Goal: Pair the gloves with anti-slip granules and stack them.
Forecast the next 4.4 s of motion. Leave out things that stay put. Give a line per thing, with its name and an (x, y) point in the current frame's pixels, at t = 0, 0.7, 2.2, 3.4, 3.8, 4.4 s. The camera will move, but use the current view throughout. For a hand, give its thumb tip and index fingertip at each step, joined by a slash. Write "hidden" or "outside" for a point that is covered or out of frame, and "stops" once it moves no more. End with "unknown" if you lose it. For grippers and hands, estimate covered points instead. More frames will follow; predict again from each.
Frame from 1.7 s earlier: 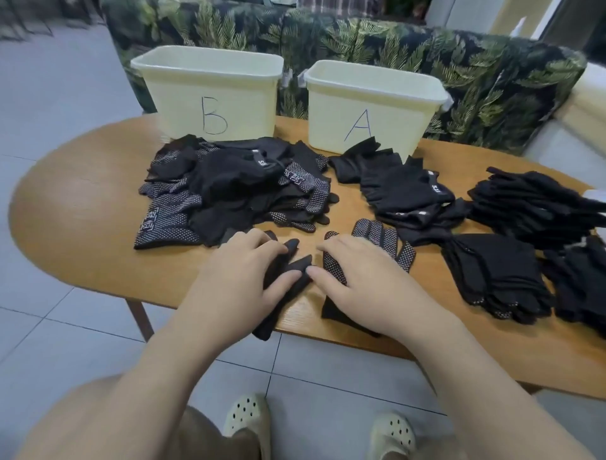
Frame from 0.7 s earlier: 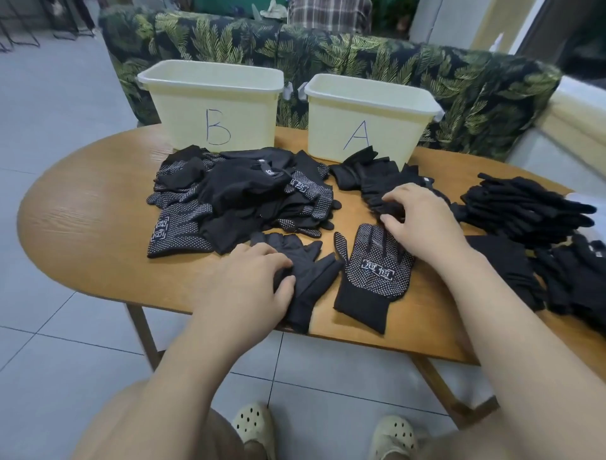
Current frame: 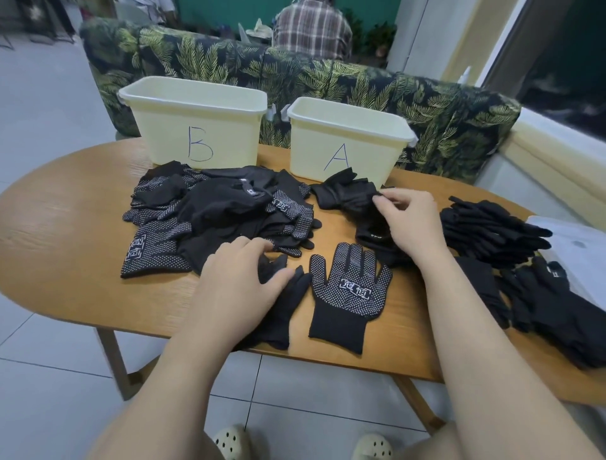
black fingerless glove: (280, 302) (254, 341) stops
black fingerless 5.11 glove: (379, 204) (335, 239) (252, 263) (254, 284) (257, 288) (269, 299)
left hand: (293, 267)/(274, 244) (323, 245)/(310, 239) (222, 248)/(226, 262) (224, 274)/(223, 291) (224, 265)/(219, 255) (275, 303)/(275, 257)
right hand: (377, 197)/(373, 194) (370, 192)/(357, 189) (286, 249)/(274, 239) (287, 252)/(290, 256) (310, 257)/(300, 252) (287, 283)/(279, 277)

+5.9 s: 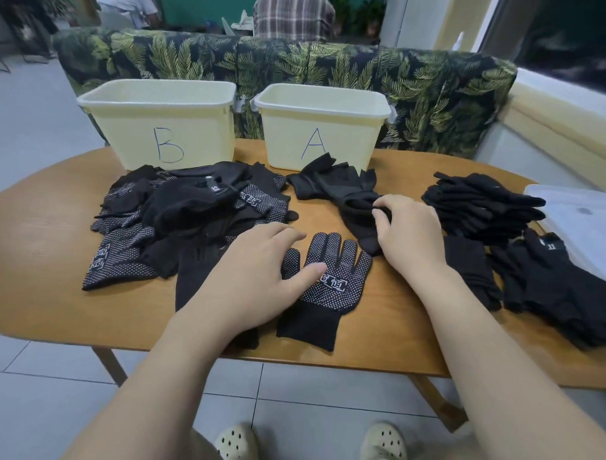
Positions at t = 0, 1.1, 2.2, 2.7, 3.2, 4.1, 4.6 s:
black fingerless glove: (209, 346) (209, 346) (209, 346) (221, 344) (215, 342) (275, 351) (386, 311)
black fingerless 5.11 glove: (197, 275) (197, 275) (197, 275) (221, 292) (211, 292) (254, 328) (386, 302)
black fingerless glove: (367, 209) (348, 228) (389, 310) (401, 338) stops
black glove with white grip dots: (324, 287) (324, 287) (324, 287) (309, 297) (329, 279) stops
left hand: (325, 263)/(306, 230) (317, 215)/(324, 206) (348, 273)/(363, 253) (201, 278)/(184, 293) (217, 296)/(189, 314) (233, 298)/(226, 267) (339, 293)/(333, 289)
right hand: (378, 206)/(374, 202) (394, 198)/(364, 199) (411, 301)/(426, 278) (284, 287)/(289, 289) (233, 302)/(246, 292) (271, 281)/(282, 223) (414, 257)/(416, 247)

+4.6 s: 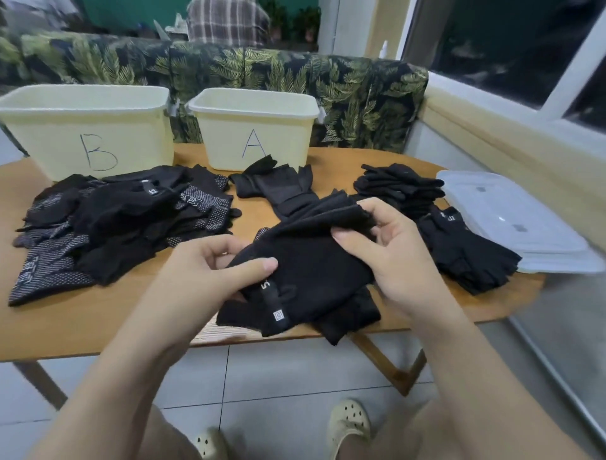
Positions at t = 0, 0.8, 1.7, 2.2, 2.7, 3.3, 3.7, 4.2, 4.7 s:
black fingerless 5.11 glove: (305, 266) (483, 227) (481, 238) (478, 236) (462, 242) (457, 238) (474, 237) stops
black fingerless glove: (348, 315) (348, 315) (348, 315) (348, 315) (348, 315) (348, 315) (348, 315) (317, 291) (308, 289)
black glove with white grip dots: (271, 263) (271, 263) (271, 263) (271, 263) (271, 263) (271, 263) (271, 263) (249, 280) (235, 287)
left hand: (271, 268)/(268, 266) (462, 189)/(446, 196) (456, 204)/(442, 196) (445, 210)/(429, 198) (459, 242)/(461, 216) (455, 245)/(460, 217) (283, 249)/(273, 218) (258, 302)/(249, 268) (248, 305)/(236, 285)
right hand: (332, 230)/(332, 222) (496, 249)/(496, 240) (512, 251)/(510, 245) (522, 246)/(542, 238) (473, 251)/(475, 223) (477, 240)/(465, 229) (386, 240)/(371, 229) (308, 287)/(300, 265) (297, 286)/(295, 258)

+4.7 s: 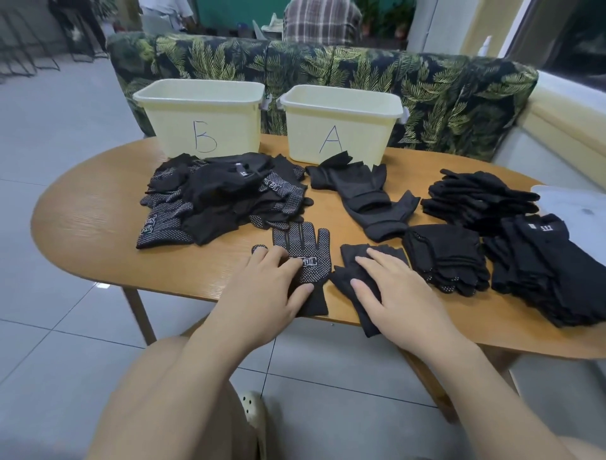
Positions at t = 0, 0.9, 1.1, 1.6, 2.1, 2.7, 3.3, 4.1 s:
black fingerless glove: (365, 283) (378, 288) (378, 288) (378, 272) (372, 271) (372, 271) (372, 271) (377, 293)
black fingerless 5.11 glove: (388, 217) (387, 209) (387, 209) (369, 183) (376, 195) (395, 221) (375, 246) (376, 262)
left hand: (311, 283)/(300, 265) (311, 261)/(311, 248) (303, 256)/(305, 239) (371, 290)/(368, 279) (349, 209)/(351, 195) (362, 197)/(354, 206) (339, 236)/(335, 244) (363, 247)/(361, 237)
right hand: (356, 276)/(357, 251) (363, 226)/(371, 223) (374, 217)/(376, 220) (397, 171)/(387, 175) (410, 198)/(384, 188) (411, 208)/(399, 195) (390, 235)/(382, 220) (386, 239)/(387, 221)

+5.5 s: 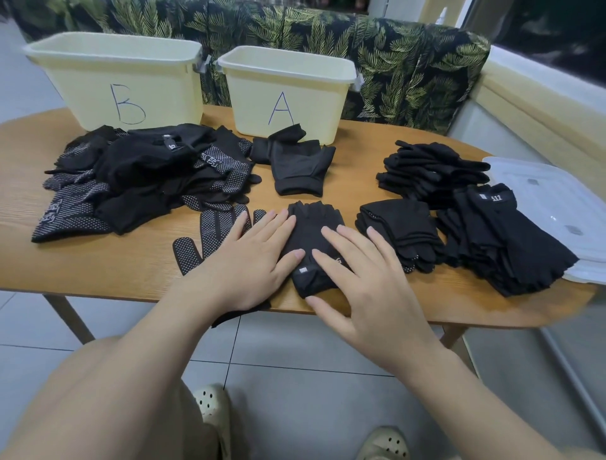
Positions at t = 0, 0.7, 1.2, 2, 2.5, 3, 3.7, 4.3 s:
black fingerless glove: (314, 287) (311, 282) (318, 270) (362, 246) (531, 281) hidden hidden hidden
black fingerless 5.11 glove: (315, 245) (313, 241) (314, 241) (349, 228) (398, 249) (511, 223) (568, 199) (507, 210)
left hand: (306, 248)/(296, 212) (271, 253)/(284, 238) (286, 228)/(292, 230) (357, 263)/(360, 188) (481, 221)/(474, 218) (605, 194)/(541, 160) outside/(591, 151) (513, 182)/(500, 184)
right hand: (314, 292)/(320, 253) (322, 282)/(316, 262) (316, 300)/(324, 242) (374, 252)/(366, 241) (462, 240)/(465, 223) (541, 236)/(529, 207) outside/(601, 204) (572, 239)/(569, 231)

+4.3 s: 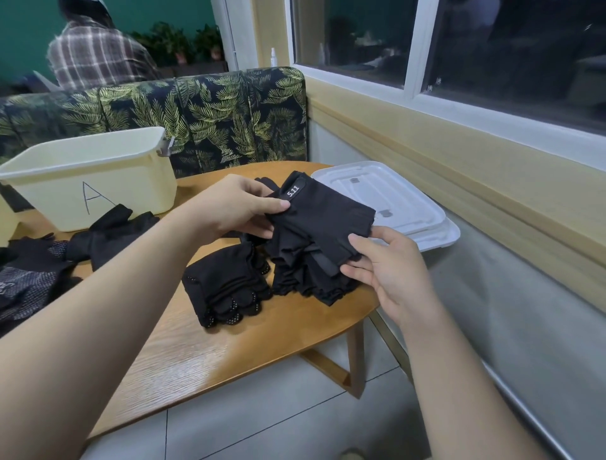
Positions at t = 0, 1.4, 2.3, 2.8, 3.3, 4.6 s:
black fingerless 5.11 glove: (322, 220) (327, 248) (321, 250) (339, 227) stops
black glove with white grip dots: (39, 361) (39, 361) (39, 361) (39, 361) (38, 399) (70, 385)
black glove with white grip dots: (21, 289) (21, 289) (21, 289) (21, 289) (21, 289) outside
left hand: (288, 206)/(284, 210) (310, 241)/(316, 217) (305, 250)/(309, 219) (166, 283)/(169, 240) (76, 360)/(75, 318) (36, 376)/(41, 330)
right hand: (350, 237)/(349, 229) (359, 226)/(361, 215) (326, 260)/(331, 235) (253, 245)/(264, 218) (100, 319)/(105, 286) (19, 257)/(20, 258)

